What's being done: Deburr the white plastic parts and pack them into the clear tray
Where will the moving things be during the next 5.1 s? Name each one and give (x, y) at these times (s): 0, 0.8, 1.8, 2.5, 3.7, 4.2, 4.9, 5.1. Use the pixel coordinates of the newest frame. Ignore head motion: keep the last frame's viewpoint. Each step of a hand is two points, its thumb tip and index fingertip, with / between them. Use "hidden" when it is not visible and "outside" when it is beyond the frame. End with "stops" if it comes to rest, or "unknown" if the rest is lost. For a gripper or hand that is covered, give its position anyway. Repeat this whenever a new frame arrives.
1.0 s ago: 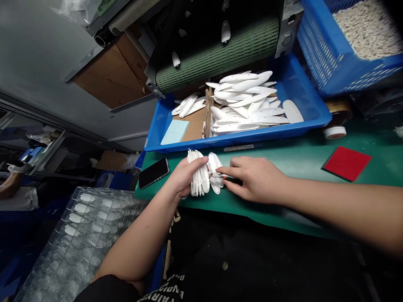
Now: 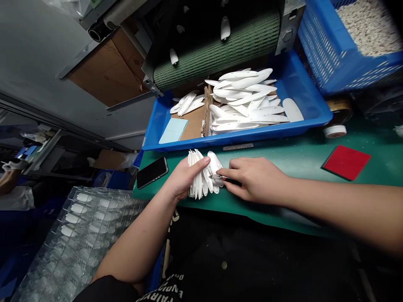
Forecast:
bunch of white plastic parts: (200, 174) (199, 174) (198, 173) (201, 172) (195, 169) (202, 170) (203, 168) (200, 166)
small metal deburring knife: (225, 179) (225, 177) (224, 178) (225, 180) (226, 171) (224, 177) (227, 169) (227, 169)
left hand: (211, 157)/(209, 160) (211, 157)/(211, 161) (210, 154)/(206, 158) (211, 157)/(210, 159) (206, 150)/(203, 155) (210, 152)/(207, 159) (211, 149)/(209, 157) (208, 147)/(205, 156)
right hand: (226, 183)/(220, 175) (224, 182)/(219, 174) (225, 184)/(217, 174) (225, 185)/(220, 174) (227, 176)/(219, 167) (224, 182)/(220, 173) (227, 174)/(220, 164) (228, 174)/(221, 165)

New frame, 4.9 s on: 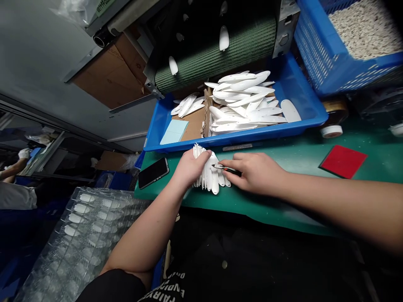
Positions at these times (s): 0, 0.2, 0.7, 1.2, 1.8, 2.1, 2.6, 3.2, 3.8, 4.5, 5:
small metal deburring knife: (226, 169) (226, 169) (222, 175) (222, 176) (223, 171) (226, 168) (222, 176) (223, 175) (226, 167) (224, 174) (223, 176)

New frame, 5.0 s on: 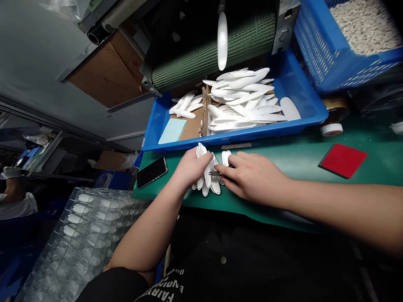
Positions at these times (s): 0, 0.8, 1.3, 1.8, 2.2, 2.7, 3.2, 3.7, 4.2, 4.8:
bunch of white plastic parts: (203, 166) (205, 165) (202, 163) (191, 163) (200, 166) (202, 164) stops
small metal deburring knife: (222, 175) (225, 176) (225, 168) (225, 166) (222, 173) (223, 174) (225, 173) (225, 174) (224, 170) (225, 174)
left hand: (211, 155)/(209, 160) (217, 147)/(211, 160) (209, 140)/(207, 156) (199, 153)/(201, 153) (206, 157)/(207, 153) (207, 156)/(203, 157) stops

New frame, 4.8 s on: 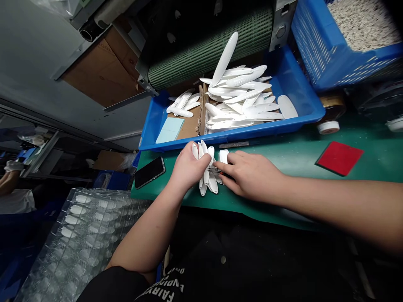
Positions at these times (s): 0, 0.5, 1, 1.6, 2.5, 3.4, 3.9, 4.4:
bunch of white plastic parts: (201, 164) (201, 165) (198, 163) (190, 163) (200, 161) stops
left hand: (206, 156)/(200, 157) (205, 156)/(200, 158) (210, 153)/(200, 158) (196, 150)/(195, 154) (204, 153)/(198, 157) stops
right hand: (222, 177)/(217, 166) (221, 177)/(216, 167) (223, 169)/(216, 160) (221, 174)/(214, 164) stops

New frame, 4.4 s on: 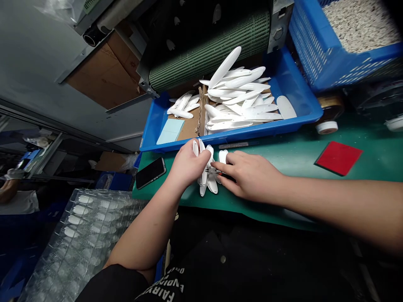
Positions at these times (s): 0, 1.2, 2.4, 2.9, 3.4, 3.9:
bunch of white plastic parts: (200, 162) (198, 162) (188, 162) (200, 164) stops
small metal deburring knife: (220, 173) (222, 168) (223, 163) (220, 171) stops
left hand: (204, 152)/(202, 155) (205, 152)/(200, 156) (196, 154)/(192, 148) (203, 154)/(199, 155) stops
right hand: (221, 177)/(214, 165) (222, 173)/(214, 162) (223, 168)/(214, 157) (221, 176)/(213, 165) (220, 179)/(215, 170) (220, 177)/(213, 167)

